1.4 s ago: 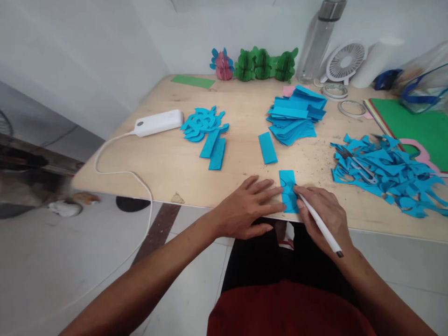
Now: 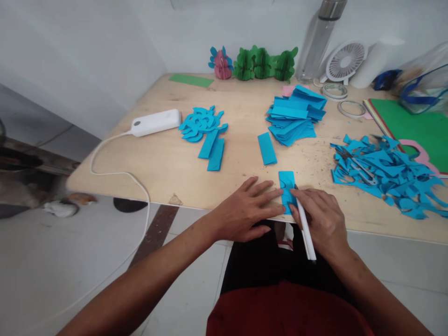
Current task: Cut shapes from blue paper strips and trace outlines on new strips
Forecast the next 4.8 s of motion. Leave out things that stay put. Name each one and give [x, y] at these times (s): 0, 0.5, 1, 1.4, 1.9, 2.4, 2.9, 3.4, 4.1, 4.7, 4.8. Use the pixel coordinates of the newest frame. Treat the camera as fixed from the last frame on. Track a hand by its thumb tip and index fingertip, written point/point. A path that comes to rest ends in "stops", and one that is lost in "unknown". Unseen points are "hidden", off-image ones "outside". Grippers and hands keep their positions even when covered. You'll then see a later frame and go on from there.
white pen: [305, 229] [305, 228] [305, 229] [307, 229] [305, 228] [305, 227] [303, 226] [304, 226] [300, 218] stops
left hand: [268, 229]/[283, 212] [267, 229]/[282, 212] [267, 230]/[282, 211] [267, 230]/[281, 211] [267, 229]/[281, 210] [267, 229]/[281, 210] [267, 229]/[281, 210] [267, 229]/[281, 210] [268, 230]/[282, 210] [275, 211]/[280, 193] [276, 210]/[280, 192]
right hand: [294, 205]/[289, 192] [295, 205]/[290, 193] [294, 204]/[290, 193] [294, 204]/[291, 193] [293, 203]/[289, 191] [295, 203]/[290, 192] [296, 203]/[291, 190] [296, 206]/[286, 189] [291, 200]/[280, 182] stops

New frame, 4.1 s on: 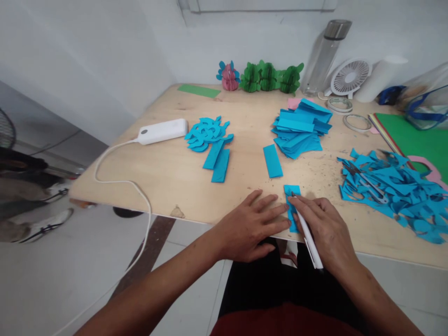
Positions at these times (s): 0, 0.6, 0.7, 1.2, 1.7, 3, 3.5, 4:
white pen: [309, 237] [308, 238] [308, 238] [308, 239] [309, 239] [309, 238] [309, 238] [347, 230]
left hand: [274, 249]/[289, 228] [282, 228]/[287, 208] [283, 228]/[287, 208] [283, 231]/[286, 207] [283, 233]/[286, 207] [279, 237]/[290, 214] [276, 250]/[289, 228] [274, 249]/[289, 229]
right hand: [298, 217]/[287, 197] [300, 218]/[288, 197] [300, 218]/[289, 198] [299, 217]/[290, 198] [299, 217]/[291, 198] [299, 218]/[289, 198] [298, 217]/[289, 198] [311, 213]/[302, 202]

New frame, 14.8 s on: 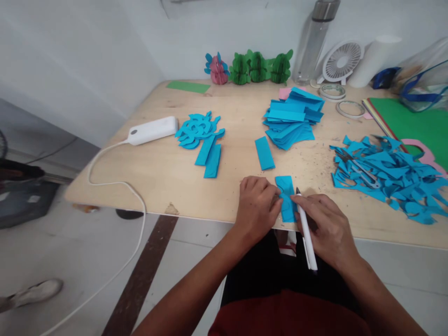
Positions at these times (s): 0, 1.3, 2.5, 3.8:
left hand: [279, 198]/[279, 198] [278, 198]/[280, 198] [273, 218]/[282, 201] [268, 241]/[283, 221]

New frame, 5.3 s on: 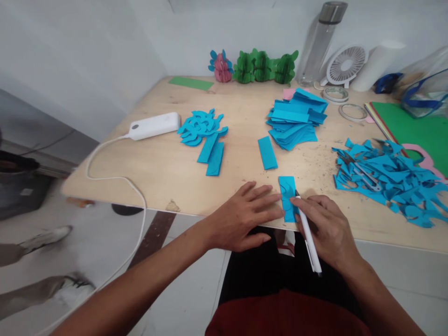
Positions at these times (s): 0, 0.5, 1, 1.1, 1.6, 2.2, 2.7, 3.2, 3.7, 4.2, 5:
white pen: [309, 236] [324, 235] [335, 223] [337, 229] [327, 230] [324, 226] [318, 226] stops
right hand: [301, 216]/[289, 200] [303, 213]/[292, 199] [302, 207]/[296, 199] [305, 208]/[299, 197] [302, 207]/[297, 194] [300, 206]/[295, 193] [297, 206]/[290, 191] stops

